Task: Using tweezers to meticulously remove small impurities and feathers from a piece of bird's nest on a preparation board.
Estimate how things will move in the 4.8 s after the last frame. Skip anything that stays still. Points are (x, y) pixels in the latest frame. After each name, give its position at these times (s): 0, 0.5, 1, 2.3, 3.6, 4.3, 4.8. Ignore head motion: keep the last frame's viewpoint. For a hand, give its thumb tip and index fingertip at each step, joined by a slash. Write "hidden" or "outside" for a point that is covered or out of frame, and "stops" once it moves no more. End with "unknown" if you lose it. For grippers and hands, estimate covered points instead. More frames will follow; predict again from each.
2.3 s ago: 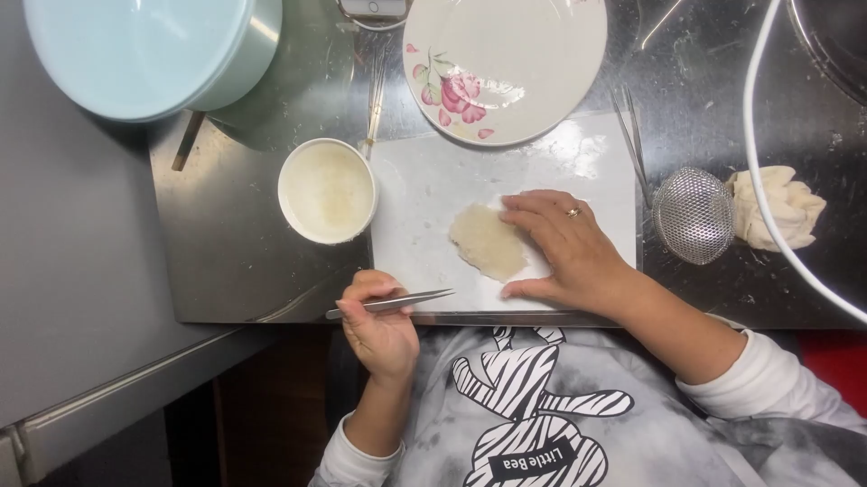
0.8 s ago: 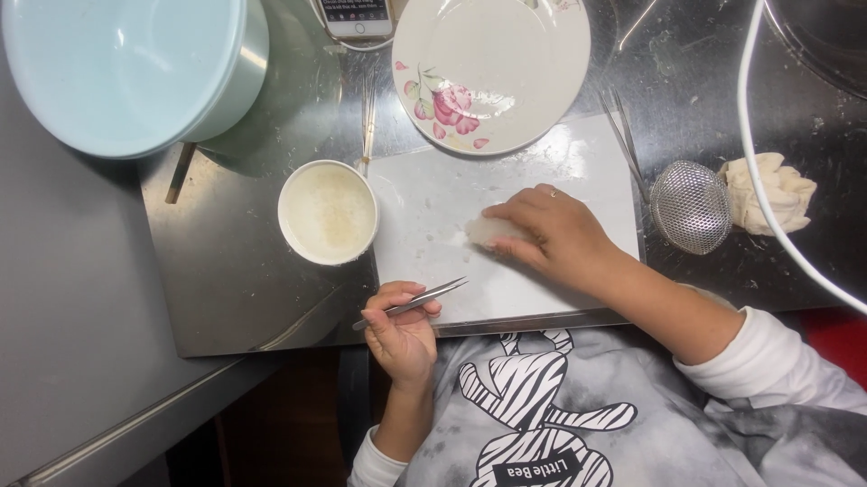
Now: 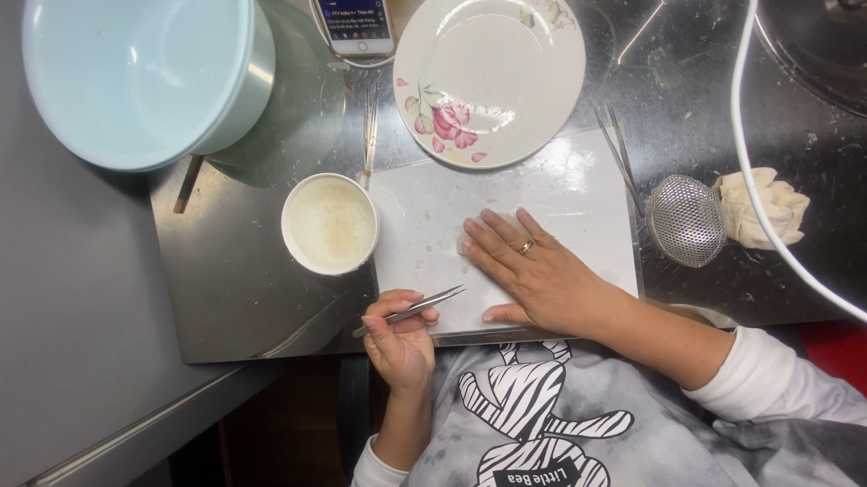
pointed metal tweezers: (409, 311) (418, 305) (467, 295) (465, 298) (479, 293) (480, 291) (473, 296)
left hand: (361, 319)/(405, 310) (409, 309)/(417, 300) (469, 305)/(470, 288) (468, 304)/(471, 290) (484, 302)/(487, 288) (482, 301)/(485, 285) (475, 302)/(480, 288)
right hand: (481, 321)/(467, 245) (514, 258)/(508, 197) (525, 245)/(514, 222) (527, 239)/(518, 219) stops

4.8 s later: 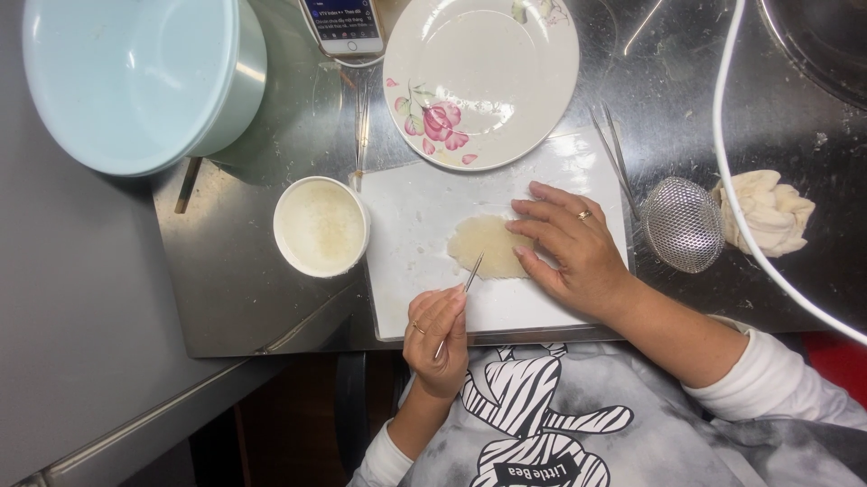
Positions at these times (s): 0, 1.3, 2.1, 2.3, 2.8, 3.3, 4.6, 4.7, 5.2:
pointed metal tweezers: (459, 304) (470, 296) (472, 293) (471, 295) (472, 295) (475, 294) (478, 296) (478, 296) (478, 307)
left hand: (461, 310)/(466, 296) (473, 302)/(478, 288) (474, 301)/(479, 287) (473, 303)/(478, 288) (474, 302)/(480, 289) (479, 304)/(482, 288) (481, 305)/(486, 292) (481, 306)/(486, 293) (480, 316)/(487, 304)

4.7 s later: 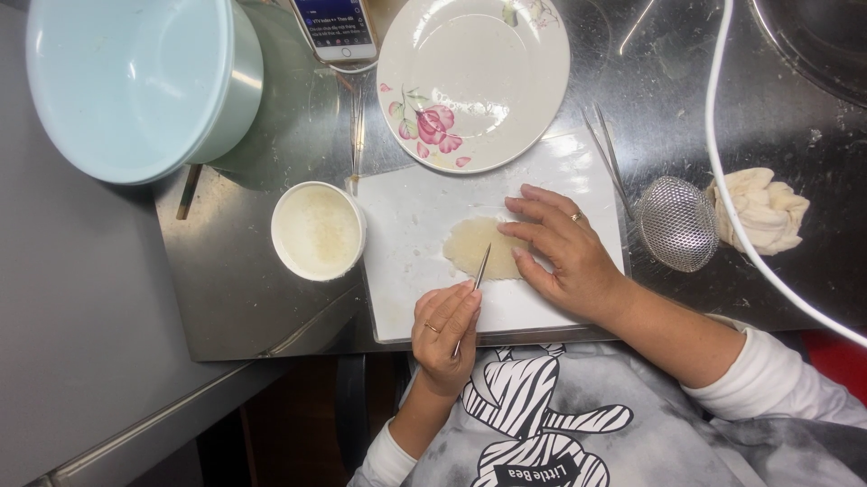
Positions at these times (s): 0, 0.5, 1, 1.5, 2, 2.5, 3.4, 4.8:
pointed metal tweezers: (473, 298) (472, 308) (472, 307) (455, 305) (321, 309) (445, 309) (454, 302) (455, 300)
left hand: (476, 307)/(480, 294) (474, 317)/(482, 305) (470, 316)/(477, 305) (455, 314)/(461, 302) (322, 307)/(319, 299) (450, 315)/(451, 301) (457, 309)/(460, 295) (457, 308)/(462, 292)
right hand: (517, 247)/(503, 227) (507, 259)/(501, 234) (508, 255)/(510, 254) (513, 250)/(519, 254) (516, 250)/(504, 237) (503, 274)/(485, 260) (516, 249)/(504, 243) (516, 250)/(506, 244)

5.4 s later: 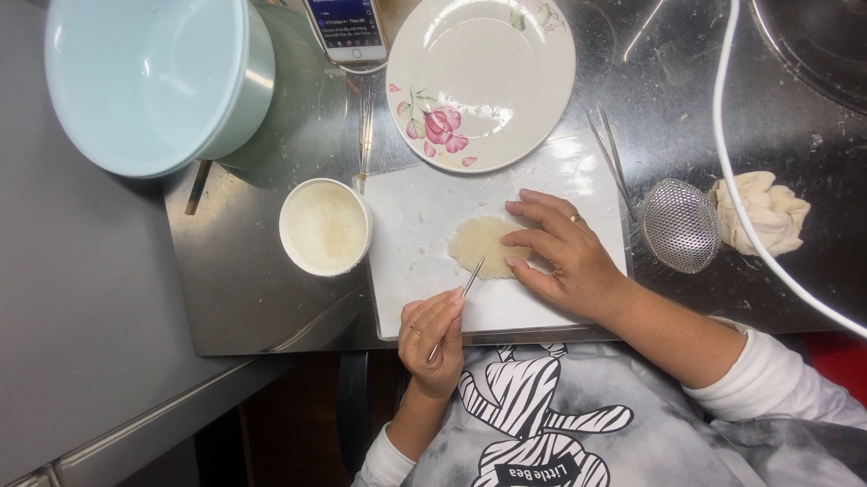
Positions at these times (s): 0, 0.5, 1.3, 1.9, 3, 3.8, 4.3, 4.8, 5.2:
pointed metal tweezers: (458, 307) (327, 299) (443, 289) (439, 290) (449, 269) (452, 267) (445, 276) (460, 278) (465, 275)
left hand: (460, 313)/(464, 301) (334, 305)/(331, 295) (446, 294)/(449, 280) (443, 296)/(447, 281) (452, 275)/(457, 261) (454, 275)/(459, 261) (443, 282)/(451, 269) (455, 284)/(465, 272) (455, 283)/(465, 272)
right hand: (511, 256)/(506, 240) (489, 299)/(480, 237) (503, 259)/(497, 226) (490, 286)/(482, 244) (506, 231)/(513, 232) (506, 235)/(513, 236) (501, 239)/(505, 224) (504, 245)/(504, 241) (500, 256)/(496, 240)

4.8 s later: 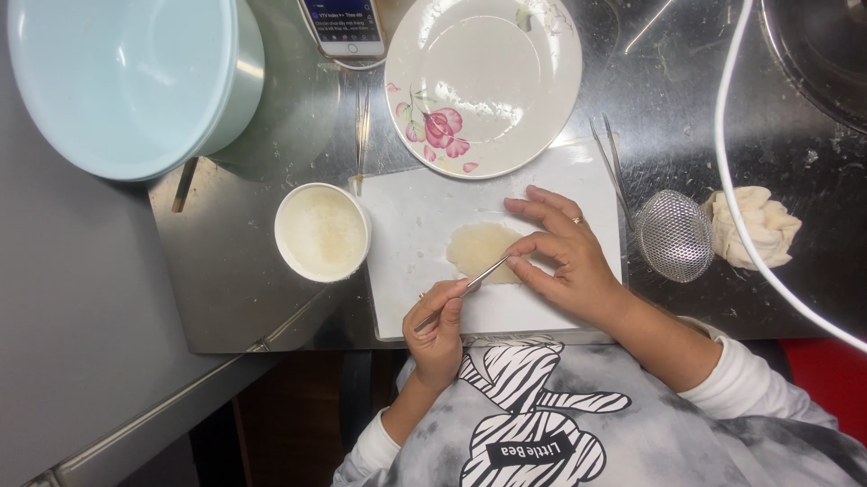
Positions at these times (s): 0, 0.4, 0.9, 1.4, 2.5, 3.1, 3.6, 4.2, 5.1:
pointed metal tweezers: (463, 291) (468, 287) (396, 294) (358, 323) (449, 308) (449, 307) (457, 312) (337, 312) (444, 310)
left hand: (459, 297)/(468, 285) (458, 295)/(468, 284) (385, 307)/(390, 292) (366, 331)/(362, 321) (453, 315)/(458, 302) (453, 316)/(457, 301) (459, 322)/(464, 309) (340, 316)/(337, 308) (448, 315)/(451, 303)
right hand: (507, 259)/(507, 255) (503, 270)/(500, 254) (520, 252)/(524, 250) (504, 273)/(483, 259) (516, 252)/(505, 248) (516, 253)/(507, 250) (512, 256)/(506, 251) (538, 241)/(531, 241) (521, 246)/(525, 241)

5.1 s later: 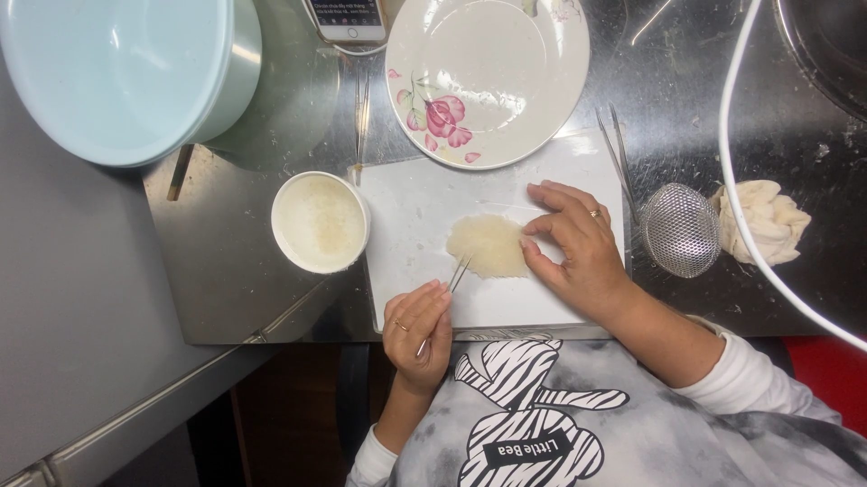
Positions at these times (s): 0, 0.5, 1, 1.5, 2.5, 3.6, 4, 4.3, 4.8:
pointed metal tweezers: (444, 303) (445, 293) (470, 307) (476, 299) (476, 304) (401, 317) (454, 304) (457, 302) (473, 313)
left hand: (448, 309)/(452, 297) (447, 298)/(452, 285) (473, 314)/(479, 301) (477, 307)/(483, 293) (477, 313)/(485, 302) (406, 324)/(403, 315) (457, 313)/(461, 297) (460, 311)/(466, 297) (475, 322)/(483, 309)
right hand: (523, 240)/(527, 234) (527, 239)/(522, 234) (524, 241)/(518, 239) (527, 242)/(518, 238) (514, 253)/(518, 252) (496, 283)/(480, 263) (503, 271)/(489, 248) (503, 269)/(491, 248) (503, 266)/(500, 251)

